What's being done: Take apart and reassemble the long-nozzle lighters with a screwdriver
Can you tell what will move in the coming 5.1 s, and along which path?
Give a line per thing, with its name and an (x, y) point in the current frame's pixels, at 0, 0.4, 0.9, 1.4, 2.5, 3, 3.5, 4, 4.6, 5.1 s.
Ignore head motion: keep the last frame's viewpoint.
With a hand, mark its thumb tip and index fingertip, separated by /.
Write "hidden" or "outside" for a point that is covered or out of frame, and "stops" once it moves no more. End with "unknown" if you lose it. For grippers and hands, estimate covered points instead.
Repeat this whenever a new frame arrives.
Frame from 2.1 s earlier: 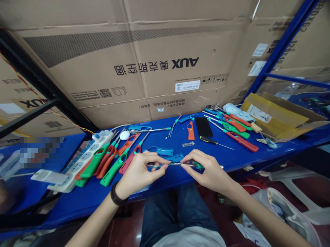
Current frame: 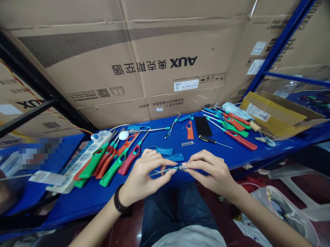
metal lighter nozzle with green collar and wires: (195, 167) (196, 166) (198, 166) (197, 166) (195, 172) (190, 171) (195, 161) (200, 164) (202, 162) (185, 170)
blue lighter shell half: (175, 158) (175, 158) (175, 158) (175, 158) (175, 158) (175, 158) (172, 157) (162, 169) (150, 158) (158, 171)
left hand: (174, 171)/(177, 167) (176, 170)/(178, 169) (177, 168)/(179, 167) (176, 172)/(182, 168) (174, 172)/(177, 164) (163, 176)/(168, 164) (168, 168)/(168, 158) (144, 160)/(158, 158) (154, 171)/(156, 168) (153, 178)/(157, 166)
right hand: (189, 170)/(184, 167) (188, 168)/(184, 167) (188, 169)/(183, 165) (188, 169)/(184, 165) (179, 174)/(175, 171) (181, 170)/(179, 172) (186, 159)/(186, 161) (191, 162)/(191, 164) (192, 159)/(191, 161) (176, 169)/(175, 172)

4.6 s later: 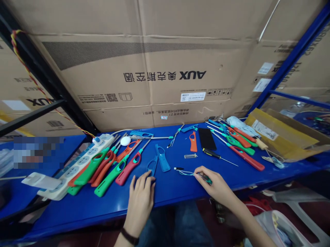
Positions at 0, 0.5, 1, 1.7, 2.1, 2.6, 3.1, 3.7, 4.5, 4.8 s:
metal lighter nozzle with green collar and wires: (206, 179) (187, 187) (188, 185) (189, 181) stops
blue lighter shell half: (152, 169) (159, 185) (161, 183) (164, 182) stops
left hand: (153, 183)/(156, 180) (153, 192)/(158, 178) (157, 189)/(162, 177) (158, 191)/(164, 179) (158, 191)/(165, 180) (158, 192)/(163, 177) (158, 192)/(162, 177) (158, 192)/(166, 180) (156, 192)/(167, 185) (156, 192)/(167, 185)
right hand: (196, 175)/(195, 176) (178, 184)/(176, 187) (179, 182)/(177, 183) (181, 182)/(179, 183) (181, 181)/(180, 183) (181, 181)/(179, 184) (181, 181)/(180, 183) (181, 181)/(180, 185) (180, 181)/(177, 182) (180, 181)/(178, 182)

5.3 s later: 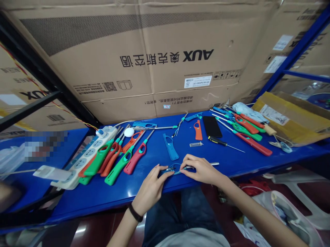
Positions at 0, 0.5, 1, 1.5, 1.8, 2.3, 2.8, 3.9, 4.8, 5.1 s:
metal lighter nozzle with green collar and wires: (194, 167) (194, 167) (192, 164) (198, 166) (198, 167) (198, 168) (196, 169) (200, 165) stops
small clear gas tank: (196, 144) (196, 144) (196, 144) (196, 144) (196, 144) (196, 144) (196, 144) (197, 144) (165, 170) (165, 171)
left hand: (163, 179)/(174, 173) (163, 179)/(174, 173) (164, 179)/(174, 173) (164, 179)/(174, 173) (164, 179)/(174, 173) (165, 179)/(174, 171) (167, 177)/(173, 172) (196, 147)/(194, 141) (162, 176)/(165, 170) (163, 176)/(166, 170)
right hand: (182, 170)/(181, 171) (182, 169)/(182, 169) (188, 170)/(182, 169) (193, 168)/(192, 167) (193, 168)/(188, 169) (193, 169)/(190, 172) (180, 175)/(179, 170) (182, 171)/(178, 169) (175, 167)/(174, 168) (175, 168)/(175, 169)

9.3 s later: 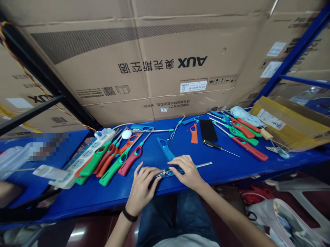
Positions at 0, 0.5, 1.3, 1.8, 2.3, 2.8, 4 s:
blue lighter shell half: (166, 150) (166, 150) (166, 150) (166, 150) (166, 150) (166, 150) (160, 140)
left hand: (159, 178)/(163, 173) (158, 178)/(163, 173) (157, 184)/(163, 176) (158, 182)/(161, 174) (156, 182)/(159, 171) (157, 184)/(162, 178) (164, 144)/(156, 143)
right hand: (169, 169)/(168, 166) (172, 166)/(170, 167) (167, 180)/(167, 173) (167, 177)/(168, 174) (168, 176)/(164, 175) (173, 180)/(166, 176) (187, 161)/(182, 162)

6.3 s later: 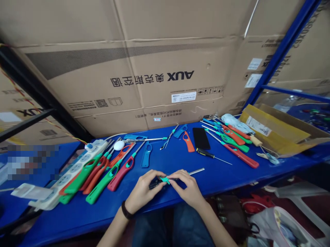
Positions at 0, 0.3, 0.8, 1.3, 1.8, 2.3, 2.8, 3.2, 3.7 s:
left hand: (165, 183)/(166, 178) (163, 179)/(163, 172) (164, 180)/(167, 165) (161, 184)/(164, 172) (162, 186)/(165, 184) (162, 188)/(167, 187) stops
right hand: (171, 181)/(167, 179) (168, 181)/(165, 175) (165, 175)/(167, 175) (170, 181)/(169, 181) (172, 177)/(170, 178) (173, 180)/(173, 182) stops

